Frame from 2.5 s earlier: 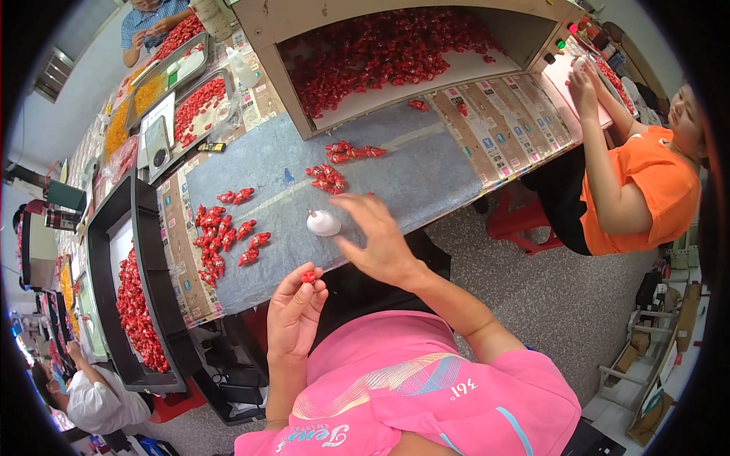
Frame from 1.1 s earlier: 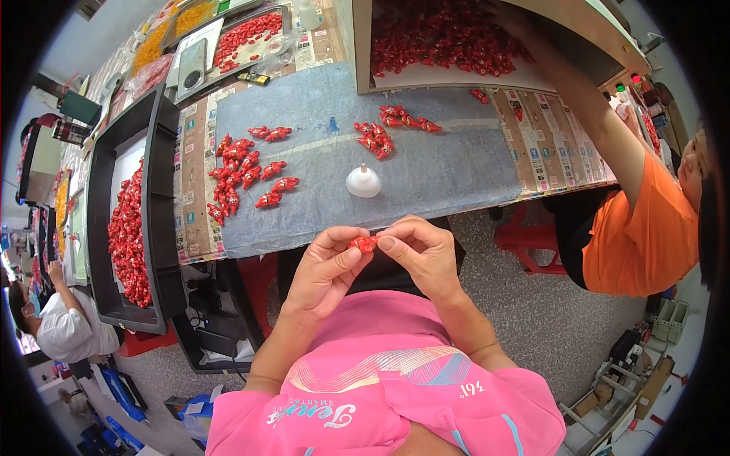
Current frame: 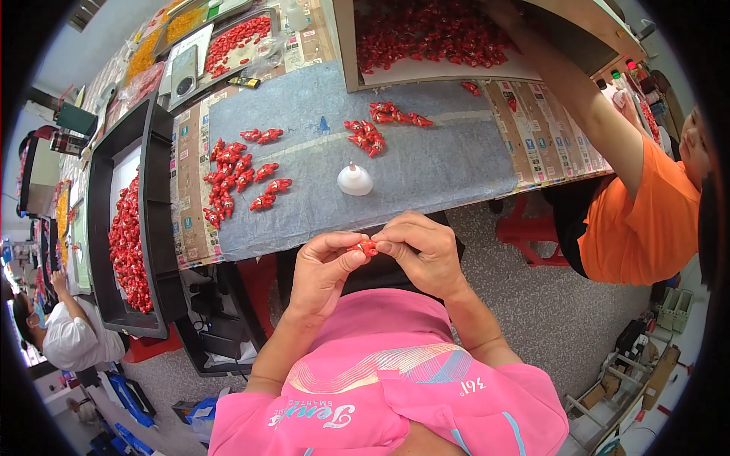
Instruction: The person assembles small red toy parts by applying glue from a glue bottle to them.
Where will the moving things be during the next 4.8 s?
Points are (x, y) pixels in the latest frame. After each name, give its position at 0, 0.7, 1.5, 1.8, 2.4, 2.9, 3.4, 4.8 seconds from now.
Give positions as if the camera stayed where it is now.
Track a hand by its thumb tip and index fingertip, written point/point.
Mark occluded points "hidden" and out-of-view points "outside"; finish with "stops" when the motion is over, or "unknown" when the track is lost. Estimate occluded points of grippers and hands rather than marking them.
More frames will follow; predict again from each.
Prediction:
white glue bottle: (355, 180) (355, 180) (355, 180) (355, 180) (355, 180) (355, 180) (355, 180) (437, 228)
small red toy figure: (366, 247) (371, 248) (370, 246) (371, 247) (367, 247) (306, 199) stops
small red toy figure: (376, 147) (376, 147) (376, 147) (376, 147) (376, 147) (376, 147) (393, 151) (351, 229)
left hand: (359, 257)/(356, 238) (364, 259)/(360, 240) (363, 259)/(358, 244) (365, 260)/(360, 246) (363, 260)/(357, 244) (306, 208)/(300, 196) (310, 210)/(306, 196) (348, 238)/(352, 219)
right hand: (381, 245)/(383, 238) (387, 249)/(387, 240) (386, 250)/(383, 234) (384, 250)/(382, 234) (380, 249)/(378, 236) (407, 160)/(401, 145) (401, 163)/(399, 149) (420, 242)/(436, 209)

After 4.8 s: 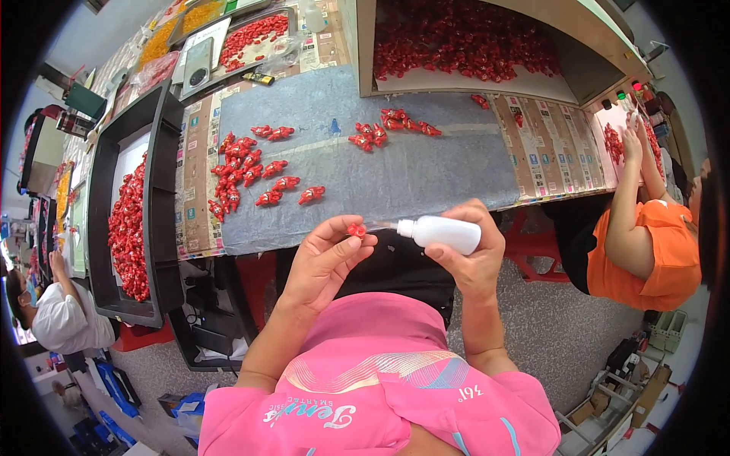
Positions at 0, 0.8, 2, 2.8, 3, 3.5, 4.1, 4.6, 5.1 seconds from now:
white glue bottle: (443, 234) hidden hidden (434, 258) (433, 256) (435, 254) (394, 169) stops
small red toy figure: (357, 230) (364, 233) (365, 239) (368, 240) (368, 242) (368, 238) (351, 235) (356, 235) (343, 239)
left hand: (354, 239)/(358, 220) (360, 243)/(362, 225) (364, 249)/(360, 230) (366, 250)/(365, 232) (366, 250)/(367, 232) (364, 249)/(366, 230) (344, 244)/(347, 224) (345, 245)/(350, 226) (336, 251)/(341, 230)

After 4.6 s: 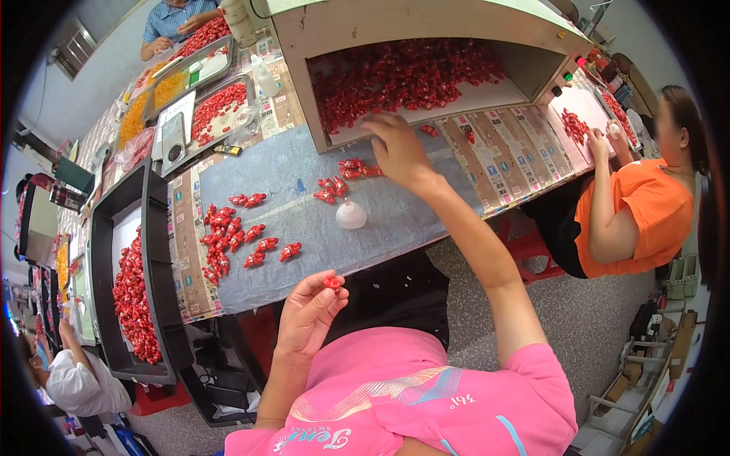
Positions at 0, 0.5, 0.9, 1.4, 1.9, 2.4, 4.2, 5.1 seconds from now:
small red toy figure: (333, 282) (323, 287) (329, 283) (339, 281) (350, 286) (355, 289) stops
tiny red plastic part: hidden hidden hidden (369, 240) (364, 283) (367, 287) hidden hidden
left hand: (327, 291)/(329, 274) (320, 298)/(322, 279) (326, 294)/(328, 275) (332, 288)/(337, 271) (340, 291)/(343, 277) (348, 294)/(347, 279) (352, 299)/(345, 288) (354, 304)/(346, 289)
right hand: (377, 143)/(363, 125) (358, 111)/(347, 98) (374, 105)/(369, 95) (377, 245)/(371, 232) (371, 289)/(370, 276) (376, 290)/(376, 280) (376, 297)/(379, 293) (373, 299)/(372, 289)

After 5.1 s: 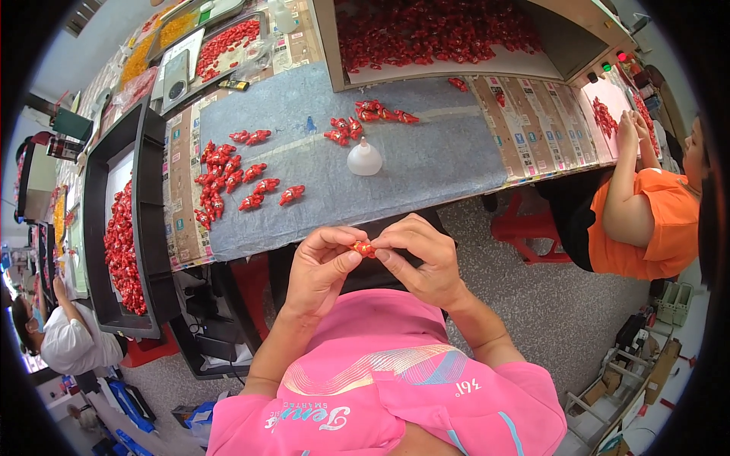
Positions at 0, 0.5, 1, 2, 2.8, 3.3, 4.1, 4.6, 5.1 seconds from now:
white glue bottle: (364, 158) (364, 158) (364, 158) (366, 156) (434, 224) (427, 223) (428, 229) (428, 235) (427, 237)
small red toy figure: (363, 249) (343, 207) (292, 161) hidden (290, 162) stops
small red toy figure: (336, 137) (336, 137) (336, 137) (318, 146) (354, 213) (355, 214) (357, 215) stops
left hand: (357, 259)/(350, 242) (339, 218)/(334, 208) (291, 168)/(287, 160) (323, 155)/(326, 142) (352, 223)/(355, 203) unknown
right hand: (380, 256)/(380, 245) (393, 240)/(391, 225) (407, 221)/(404, 213) (359, 172)/(370, 135) (412, 239)/(435, 209) (411, 239)/(432, 210) (410, 242)/(432, 215) (408, 249)/(432, 219) (407, 254)/(430, 224)

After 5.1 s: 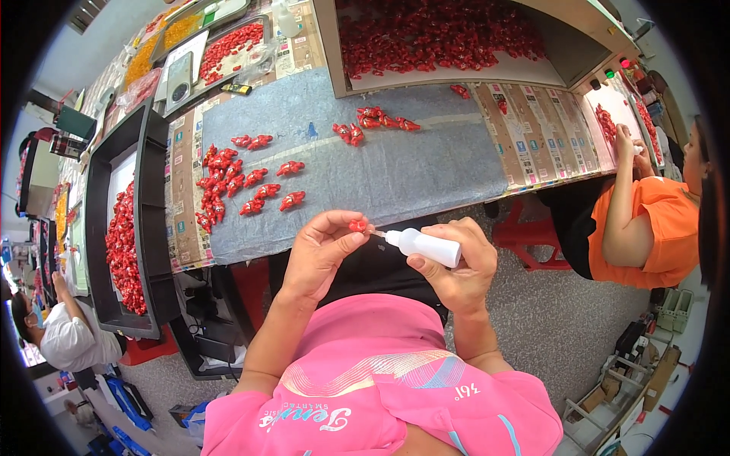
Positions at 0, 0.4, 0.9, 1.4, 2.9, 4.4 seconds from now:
white glue bottle: (425, 246) (425, 245) (424, 242) (400, 181) (375, 170) (375, 170)
small red toy figure: (359, 227) (360, 226) (359, 226) (349, 225) (360, 235) (377, 248)
tiny red plastic part: hidden hidden hidden hidden (391, 227) (386, 249)
left hand: (359, 236)/(357, 218) (360, 236)/(359, 218) (358, 237)/(359, 217) (346, 235)/(351, 215) (347, 236)/(352, 226) (369, 254)/(361, 243)

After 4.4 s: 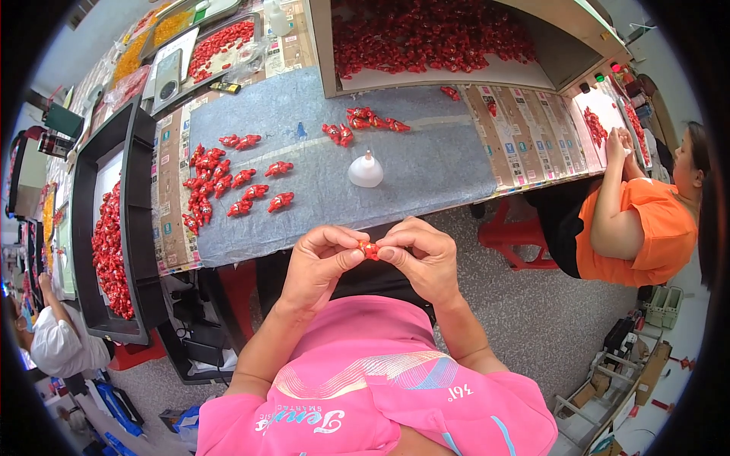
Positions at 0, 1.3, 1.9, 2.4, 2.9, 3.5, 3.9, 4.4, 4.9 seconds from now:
white glue bottle: (365, 171) (365, 171) (365, 171) (365, 171) (365, 171) (365, 171) (378, 177) (417, 223) (420, 237)
small red toy figure: (368, 250) (371, 251) (368, 246) (267, 150) stops
small red toy figure: (331, 132) (331, 132) (331, 132) (331, 132) (331, 132) (315, 143) (330, 234) (333, 226) (343, 229)
left hand: (359, 256)/(351, 244) (362, 261)/(357, 246) (357, 251)/(354, 235) (267, 152)/(264, 142) (295, 142)/(292, 129) (325, 151)/(320, 136) (322, 235)/(321, 220) (333, 235)/(335, 215) (340, 238)/(343, 215)
right hand: (380, 255)/(381, 246) (381, 262)/(384, 246) (390, 251)/(389, 235) (402, 244)/(399, 234) (405, 220)/(404, 211) (383, 184)/(394, 159) (366, 193)/(376, 164) (408, 238)/(424, 202) (406, 253)/(426, 222)

